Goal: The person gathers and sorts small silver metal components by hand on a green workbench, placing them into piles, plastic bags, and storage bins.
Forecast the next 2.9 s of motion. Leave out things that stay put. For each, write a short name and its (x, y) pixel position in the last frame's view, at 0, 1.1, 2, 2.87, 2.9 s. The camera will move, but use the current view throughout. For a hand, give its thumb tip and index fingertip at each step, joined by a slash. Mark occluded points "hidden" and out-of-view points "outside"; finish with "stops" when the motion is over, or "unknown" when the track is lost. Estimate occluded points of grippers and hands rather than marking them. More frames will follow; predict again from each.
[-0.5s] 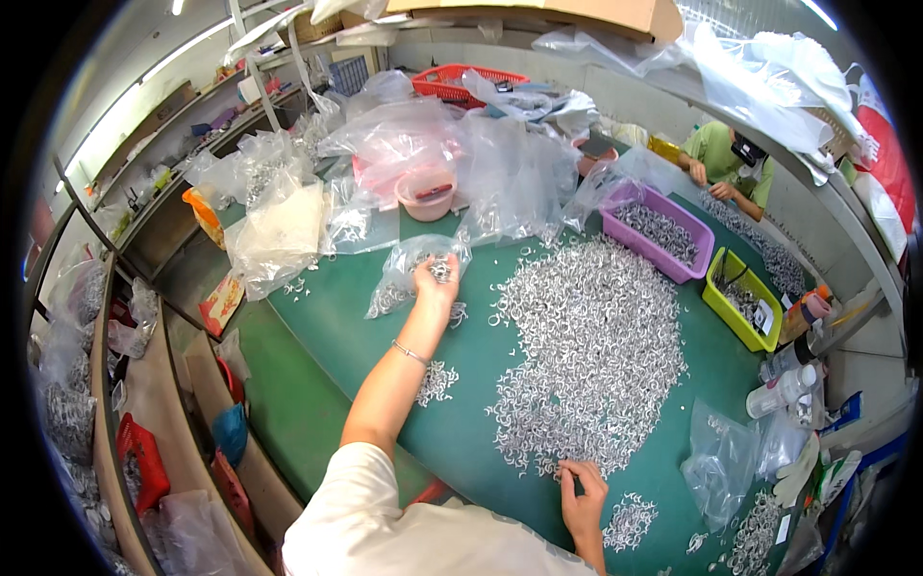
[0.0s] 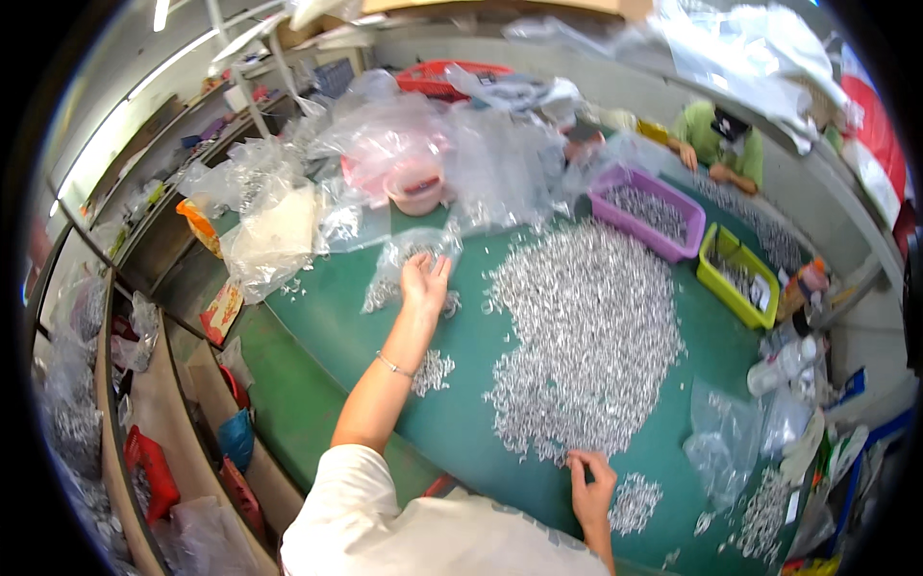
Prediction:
left hand: (416, 249)/(422, 247) (547, 389)/(555, 366) (540, 457)/(560, 440) (525, 434)/(545, 416) (531, 437)/(552, 418)
right hand: (575, 461)/(572, 455) (598, 402)/(615, 378) (580, 430)/(618, 402) (570, 450)/(591, 419) (579, 440)/(601, 410)

